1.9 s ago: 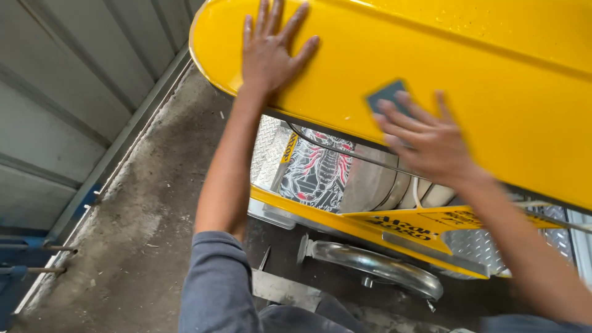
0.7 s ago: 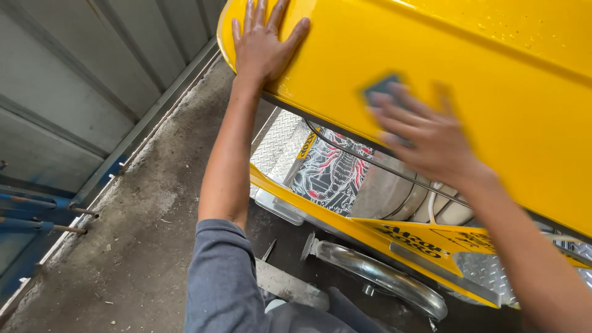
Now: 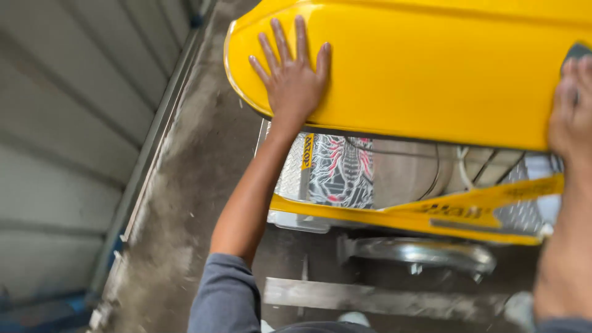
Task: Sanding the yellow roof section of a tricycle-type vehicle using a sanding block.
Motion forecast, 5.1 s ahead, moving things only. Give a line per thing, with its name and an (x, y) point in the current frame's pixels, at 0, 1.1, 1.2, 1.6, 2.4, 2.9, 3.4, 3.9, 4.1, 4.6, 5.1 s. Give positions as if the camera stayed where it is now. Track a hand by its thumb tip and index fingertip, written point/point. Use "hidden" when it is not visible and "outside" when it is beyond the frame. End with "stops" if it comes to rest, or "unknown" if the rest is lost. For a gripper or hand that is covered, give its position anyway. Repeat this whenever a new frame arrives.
dark grey sandpaper pad: (577, 65) (423, 87) (459, 76) (417, 60) (525, 42) (478, 33) (499, 15) (463, 15) (362, 23) (351, 24) (332, 52)
left hand: (329, 51)/(303, 18) (357, 52)/(364, 7) (367, 39)/outside (367, 14)/outside (361, 3)/outside outside outside outside outside outside outside
right hand: (545, 86)/(548, 67) (404, 99)/(421, 72) (433, 91)/(452, 65) (398, 60)/(440, 43) (487, 36)/(526, 36) (448, 28)/(489, 18) (454, 21)/(502, 16) (443, 4)/(485, 11) (354, 13)/(395, 14) (342, 12)/(386, 14) (323, 39)/(366, 49)

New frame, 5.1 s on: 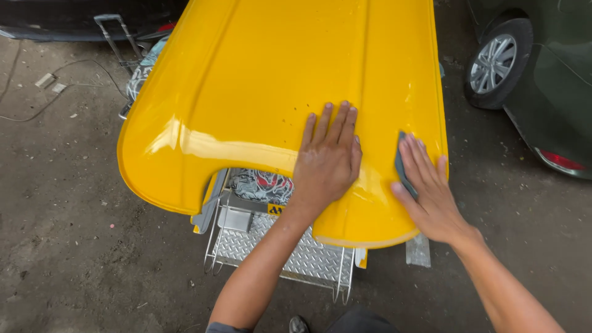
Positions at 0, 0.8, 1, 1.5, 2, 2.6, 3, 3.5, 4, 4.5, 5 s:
dark grey sandpaper pad: (409, 163) (400, 61) (394, 176) (430, 120) (381, 223) (409, 232) (410, 233) (421, 217) (463, 211) (461, 230) (450, 265)
left hand: (356, 143)/(351, 111) (358, 144)/(354, 116) (356, 143)/(353, 117) (360, 150)/(357, 126) (398, 226)/(381, 178) (437, 216)/(407, 196) (437, 234)/(411, 199) (442, 251)/(440, 203) (473, 252)/(470, 208) (479, 269)/(473, 221) (475, 290)/(470, 237)
right hand: (394, 172)/(404, 131) (388, 84)/(394, 55) (378, 190)/(387, 144) (431, 119)/(411, 99) (453, 116)/(431, 125) (440, 119)/(432, 120) (441, 119)/(436, 118) (449, 118)/(442, 118) (457, 120)/(447, 120) (459, 123)/(450, 122) (458, 127)/(449, 126)

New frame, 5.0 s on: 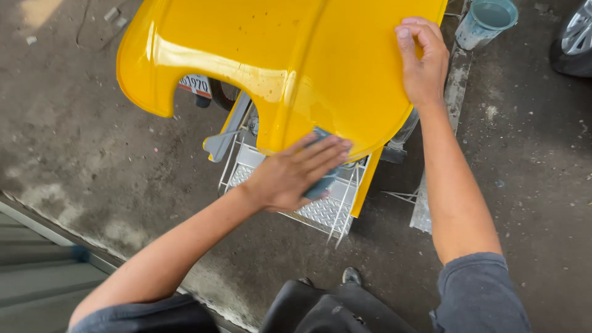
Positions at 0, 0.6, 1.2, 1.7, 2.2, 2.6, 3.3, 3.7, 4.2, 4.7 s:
dark grey sandpaper pad: (324, 163) (317, 121) (336, 68) (330, 67) (352, 96) (376, 44) (331, 110) (326, 42) (335, 92) (257, 90)
left hand: (338, 190)/(354, 143) (343, 139)/(327, 98) (362, 86)/(326, 55) (355, 102)/(341, 59) (374, 122)/(367, 78) (399, 71)/(388, 31) (355, 128)/(355, 79) (347, 65)/(342, 21) (315, 91)/(336, 78) (254, 21)/outside
right hand: (401, 34)/(400, 34) (391, 44)/(392, 44) (394, 48)/(396, 45) (401, 35)/(399, 37) (441, 60)/(432, 44) (422, 132)/(408, 123) (449, 150)/(428, 145) (430, 140)/(411, 135) (325, 103)/(339, 67) (255, 112)/(260, 66)

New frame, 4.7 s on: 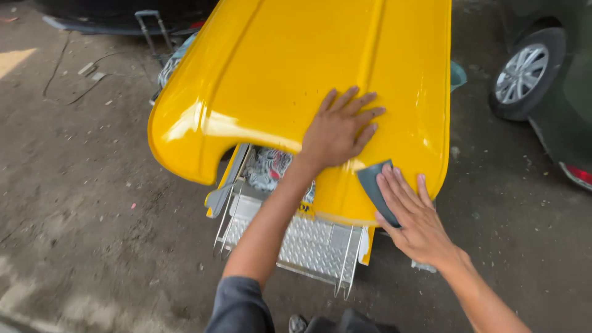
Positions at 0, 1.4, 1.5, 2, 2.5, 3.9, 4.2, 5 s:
dark grey sandpaper pad: (381, 190) (358, 154) (363, 127) (393, 112) (414, 89) (426, 76) (408, 131) (392, 38)
left hand: (373, 132)/(379, 112) (357, 104)/(350, 76) (365, 107)/(354, 75) (368, 113)/(357, 87) (365, 116)/(355, 93) (376, 127)/(365, 102) (383, 127)/(373, 102) (411, 138)/(388, 114)
right hand: (380, 209)/(383, 169) (345, 166)/(357, 127) (360, 143)/(369, 110) (383, 132)/(395, 102) (400, 106)/(417, 85) (417, 88)/(429, 70) (408, 138)/(408, 100) (386, 61)/(387, 33)

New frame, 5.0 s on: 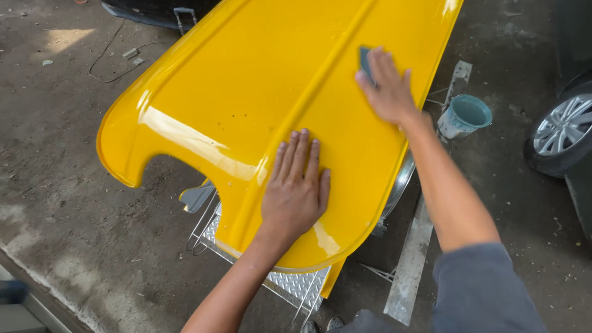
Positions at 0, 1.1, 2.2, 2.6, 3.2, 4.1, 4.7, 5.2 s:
dark grey sandpaper pad: (372, 66) (333, 155) (380, 111) (420, 95) (347, 149) (386, 129) (374, 175) (347, 170)
left hand: (324, 174)/(312, 142) (323, 209)/(315, 181) (323, 224)/(309, 199) (285, 267)/(264, 239) (259, 262)/(193, 282) (247, 287)/(210, 329) (243, 306)/(212, 320) (379, 217)/(328, 221)
right hand: (356, 88)/(371, 59) (340, 173)/(331, 136) (368, 135)/(363, 112) (416, 117)/(397, 90) (355, 192)/(326, 161) (414, 163)/(373, 151) (400, 198)/(357, 200) (320, 163)/(336, 165)

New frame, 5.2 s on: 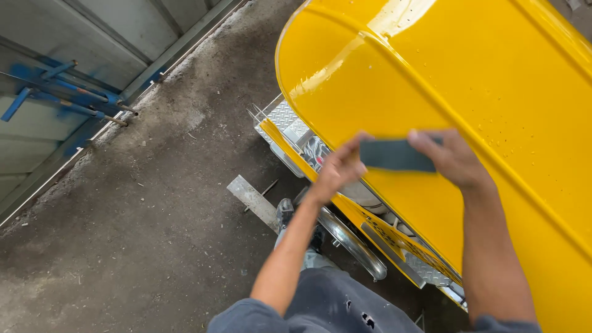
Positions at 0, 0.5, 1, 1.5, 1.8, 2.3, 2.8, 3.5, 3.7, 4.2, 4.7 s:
dark grey sandpaper pad: (400, 154) (358, 116) (351, 117) (366, 123) (360, 131) (351, 126) (360, 104) (405, 159) (354, 118) (323, 89) (294, 50)
left hand: (364, 168)/(364, 138) (372, 132)/(357, 102) (385, 132)/(355, 122) (397, 132)/(361, 126) (388, 131)/(351, 124) (384, 131)/(348, 125) (393, 111)/(359, 96) (424, 151)/(391, 132) (381, 122)/(350, 106) (351, 94)/(315, 83) (319, 55)/(287, 42)
right hand: (410, 135)/(404, 149) (465, 166)/(489, 150) (460, 165)/(485, 147) (458, 159)/(483, 143) (454, 158)/(478, 141) (452, 155)/(475, 124) (450, 151)/(472, 121) (453, 149)/(473, 119) (453, 151)/(473, 120) (459, 156)/(478, 126) (460, 153)/(478, 122)

